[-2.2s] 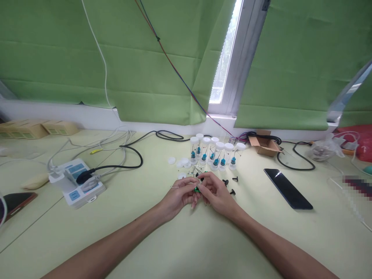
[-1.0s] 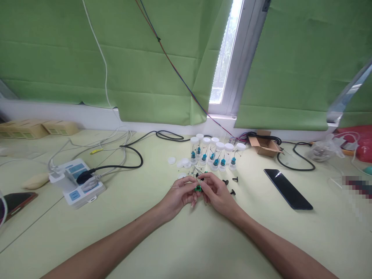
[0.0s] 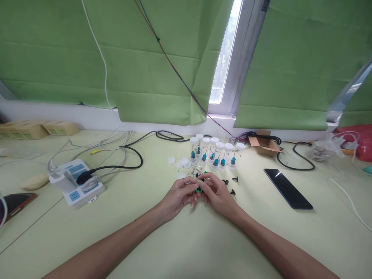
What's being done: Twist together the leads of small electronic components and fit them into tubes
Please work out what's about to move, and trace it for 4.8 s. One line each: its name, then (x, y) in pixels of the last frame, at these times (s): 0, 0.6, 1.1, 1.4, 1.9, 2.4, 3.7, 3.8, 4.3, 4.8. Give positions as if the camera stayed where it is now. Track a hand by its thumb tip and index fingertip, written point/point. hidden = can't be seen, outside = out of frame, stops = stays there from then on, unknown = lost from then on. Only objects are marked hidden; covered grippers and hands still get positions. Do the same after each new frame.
left hand: (200, 184)/(200, 188) (200, 184)/(201, 187) (199, 184)/(201, 187) (199, 183)/(199, 185) (198, 182)/(196, 182) (198, 183)/(197, 186) (202, 192)/(201, 198) (201, 191)/(200, 197) (202, 191)/(193, 189) (206, 214)/(196, 225)
right hand: (202, 182)/(199, 181) (201, 183)/(198, 181) (201, 182)/(198, 181) (204, 178)/(201, 179) (202, 182)/(199, 181) (202, 179)/(200, 182) (207, 175)/(204, 181) (208, 174)/(204, 181) (213, 171)/(208, 177) (214, 172)/(210, 174)

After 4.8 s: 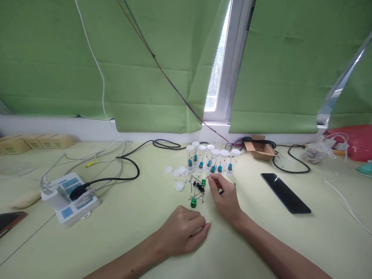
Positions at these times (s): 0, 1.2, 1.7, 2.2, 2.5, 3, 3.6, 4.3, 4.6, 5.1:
green component with metal leads: (194, 203) (194, 203) (194, 203) (194, 203) (194, 203) (194, 203) (193, 204) (188, 212) (194, 201) (201, 185)
left hand: (205, 225)/(195, 238) (202, 221)/(191, 231) (202, 222)/(190, 233) (190, 200)/(187, 190) (185, 188)/(187, 176) (179, 181)/(181, 178) (179, 181)/(180, 178) (177, 180)/(180, 177) (175, 181)/(180, 176) (178, 186)/(184, 180)
right hand: (211, 180)/(207, 182) (218, 143)/(216, 139) (223, 128)/(221, 124) (216, 158)/(214, 150) (207, 190)/(207, 179) (203, 190)/(201, 181) (195, 195)/(191, 197) (195, 202)/(192, 209) (205, 191)/(201, 196) (219, 180)/(217, 181)

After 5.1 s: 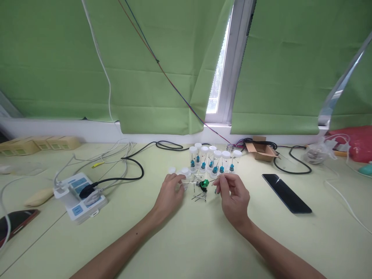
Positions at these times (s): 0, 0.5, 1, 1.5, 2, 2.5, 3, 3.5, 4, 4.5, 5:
green component with metal leads: (205, 184) (199, 185) (192, 184) (190, 185) (191, 185) (190, 186) stops
right hand: (222, 179)/(220, 180) (217, 176)/(215, 181) (212, 176)/(211, 181) (210, 178)/(211, 179) (209, 179)/(211, 183) (208, 179)/(212, 184) (208, 180)/(212, 187) (207, 181)/(212, 188) (209, 180)/(211, 189) (210, 178)/(214, 188) (209, 179)/(214, 191)

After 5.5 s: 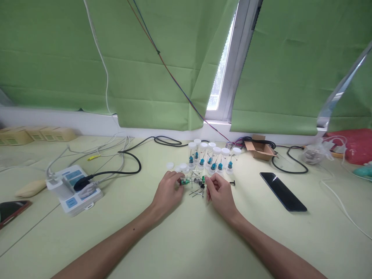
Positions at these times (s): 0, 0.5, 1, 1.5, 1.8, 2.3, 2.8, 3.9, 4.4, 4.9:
left hand: (179, 185)/(186, 179) (179, 185)/(186, 179) (179, 185)/(187, 180) (178, 186)/(186, 181) (178, 186)/(186, 181) (178, 187)/(185, 184) stops
right hand: (205, 177)/(211, 189) (204, 178)/(209, 188) (202, 180)/(207, 189) (201, 181)/(206, 190) (200, 182)/(206, 191) (198, 183)/(204, 192) (197, 185)/(203, 193) (197, 187)/(203, 194) (195, 189)/(202, 196) (195, 191)/(203, 197)

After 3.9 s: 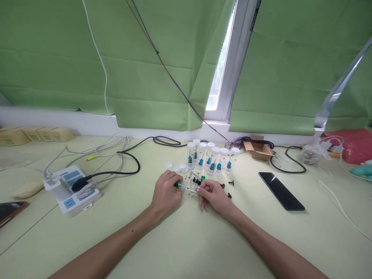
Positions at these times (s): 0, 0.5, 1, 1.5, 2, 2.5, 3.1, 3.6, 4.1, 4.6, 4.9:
green component with metal leads: (178, 184) (179, 185) (178, 185) (178, 184) (175, 177) (175, 177) (179, 179) (181, 180) (182, 180) (181, 180) (179, 178)
round white cap: hidden hidden hidden hidden (182, 188) (182, 188) (185, 198) (185, 200) (185, 200) (186, 200) (189, 192)
clear plastic tube: hidden hidden hidden hidden (182, 166) (174, 163) (174, 165) (176, 166) (180, 165) stops
left hand: (175, 188)/(183, 186) (175, 189)/(183, 186) (175, 189)/(183, 187) (176, 188)/(183, 186) (182, 176)/(181, 177) (183, 175)/(180, 180) (188, 177)/(184, 183) (190, 179)/(186, 185) (190, 180)/(187, 184) (189, 181)/(186, 184) (187, 178)/(184, 182)
right hand: (196, 187)/(201, 194) (194, 189)/(201, 196) (194, 191)/(202, 197) (196, 187)/(202, 195) (207, 174)/(207, 180) (202, 180)/(202, 182) (187, 206)/(186, 192) (186, 208)/(186, 196) (186, 208)/(185, 196) (187, 207)/(185, 193) (192, 198)/(190, 183)

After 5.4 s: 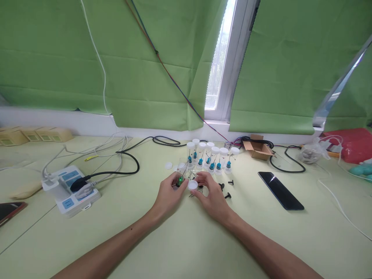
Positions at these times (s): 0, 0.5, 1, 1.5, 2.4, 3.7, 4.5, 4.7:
green component with metal leads: (181, 180) (182, 182) (183, 187) stops
round white cap: (192, 185) (196, 182) (206, 172) (207, 172) (207, 181) stops
left hand: (189, 180)/(185, 185) (190, 182)/(186, 186) (191, 187)/(191, 182) (192, 189)/(193, 183) (189, 183)/(186, 182) (188, 183)/(187, 182) (186, 187)/(189, 183) (185, 188)/(189, 183)
right hand: (193, 190)/(196, 175) (196, 186)/(199, 173) (207, 175)/(206, 168) (209, 173)/(205, 169) (205, 183)/(201, 178) (203, 181)/(202, 186) (210, 176)/(206, 180) (210, 175)/(204, 179)

